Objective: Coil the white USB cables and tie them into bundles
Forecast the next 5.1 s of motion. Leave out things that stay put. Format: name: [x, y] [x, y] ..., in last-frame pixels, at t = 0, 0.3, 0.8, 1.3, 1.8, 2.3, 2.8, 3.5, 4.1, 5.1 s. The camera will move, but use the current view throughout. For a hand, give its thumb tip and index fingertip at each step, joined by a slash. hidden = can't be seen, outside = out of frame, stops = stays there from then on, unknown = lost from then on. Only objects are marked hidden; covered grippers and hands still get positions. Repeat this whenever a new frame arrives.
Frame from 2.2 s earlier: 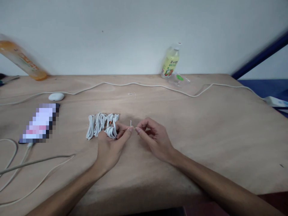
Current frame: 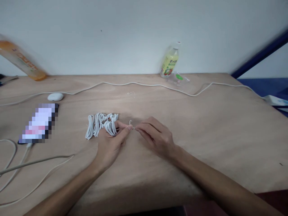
coiled white USB cable: [111, 128] [110, 128] [111, 129] [112, 128] [113, 126] [118, 129] [116, 127] [118, 129] [119, 131] [117, 128]
left hand: [130, 125]/[128, 134] [131, 125]/[130, 129] [131, 124]/[132, 127] [131, 123]/[133, 127] [131, 122]/[132, 126] [132, 125]/[132, 130] [134, 126]/[132, 132] [135, 127]/[130, 135] [133, 126]/[131, 135] [132, 126]/[130, 132]

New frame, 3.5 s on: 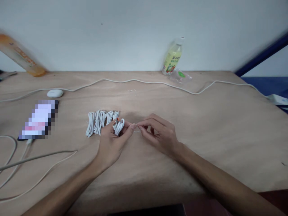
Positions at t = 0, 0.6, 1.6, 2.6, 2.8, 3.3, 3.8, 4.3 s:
right hand: [140, 126]/[136, 130] [138, 125]/[136, 129] [140, 125]/[138, 127] [138, 123]/[142, 131] [138, 124]/[141, 130] [138, 125]/[138, 128] [141, 126]/[137, 130] [140, 125]/[135, 127]

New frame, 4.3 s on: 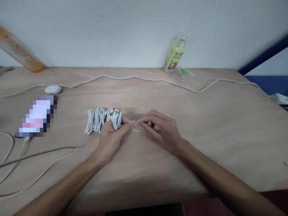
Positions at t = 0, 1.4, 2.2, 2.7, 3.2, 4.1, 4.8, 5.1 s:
coiled white USB cable: [116, 121] [113, 122] [113, 123] [112, 122] [114, 122] [128, 127] [132, 129] [135, 129]
white twist tie: [135, 126] [137, 122] [138, 124] [137, 122] [138, 122] [150, 118] hidden hidden
left hand: [139, 121]/[131, 129] [137, 120]/[134, 120] [138, 121]/[136, 121] [137, 119]/[134, 120] [137, 120]/[135, 121] [136, 118]/[141, 115] [131, 115]/[145, 114] [132, 117]/[144, 111]
right hand: [140, 123]/[135, 125] [138, 118]/[141, 124] [137, 120]/[142, 125] [137, 119]/[141, 124] [137, 119]/[141, 124] [157, 108]/[157, 114] [137, 121]/[139, 116] [133, 129]/[137, 130]

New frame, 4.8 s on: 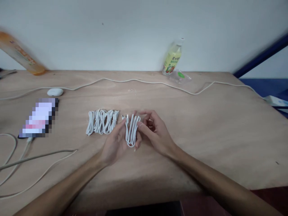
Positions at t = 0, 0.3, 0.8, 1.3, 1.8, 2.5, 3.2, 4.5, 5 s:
coiled white USB cable: [131, 130] [134, 130] [137, 130] [138, 124] [137, 129] [136, 129] [136, 125] [134, 121] [138, 123]
left hand: [130, 117]/[144, 116] [131, 118]/[143, 113] [144, 127]/[149, 121] [141, 126]/[148, 117] [145, 128]/[148, 124] [139, 121]/[140, 123] [134, 118]/[134, 122] [131, 118]/[132, 121] [139, 123]/[141, 123]
right hand: [136, 123]/[138, 118] [133, 130]/[136, 131] [137, 127]/[142, 135] [140, 123]/[142, 130] [139, 123]/[139, 133] [139, 123]/[139, 131] [143, 117]/[142, 126] [144, 118]/[137, 116] [146, 116]/[141, 123]

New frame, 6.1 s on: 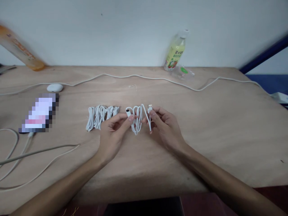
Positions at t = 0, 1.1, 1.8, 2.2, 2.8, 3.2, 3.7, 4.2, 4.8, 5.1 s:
coiled white USB cable: [138, 119] [136, 125] [137, 127] [139, 129] [139, 129] [140, 130] stops
left hand: [136, 116]/[137, 118] [140, 118]/[141, 118] [137, 116]/[140, 113] [139, 118]/[142, 118] [142, 119]/[145, 117] stops
right hand: [147, 109]/[144, 115] [141, 117]/[138, 126] [141, 117]/[136, 126] [139, 119]/[136, 126] [139, 120]/[137, 125] [140, 121]/[139, 126] [140, 120]/[140, 128] [140, 120]/[140, 128] [141, 119]/[139, 126] [140, 119]/[138, 126]

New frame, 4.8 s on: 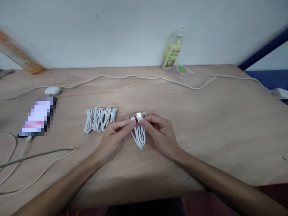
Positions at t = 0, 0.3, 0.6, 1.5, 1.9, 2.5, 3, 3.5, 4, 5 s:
coiled white USB cable: [139, 131] [140, 131] [140, 131] [138, 131] [139, 131] [138, 131] [134, 129] [133, 128] [132, 129] [134, 130]
left hand: [140, 120]/[144, 118] [140, 121]/[143, 117] [142, 122]/[143, 118] [142, 123]/[143, 121] [143, 122]/[143, 122] [142, 121]/[143, 121] [139, 120]/[139, 116] [136, 117]/[140, 114] [137, 117]/[140, 114] [139, 120]/[143, 118]

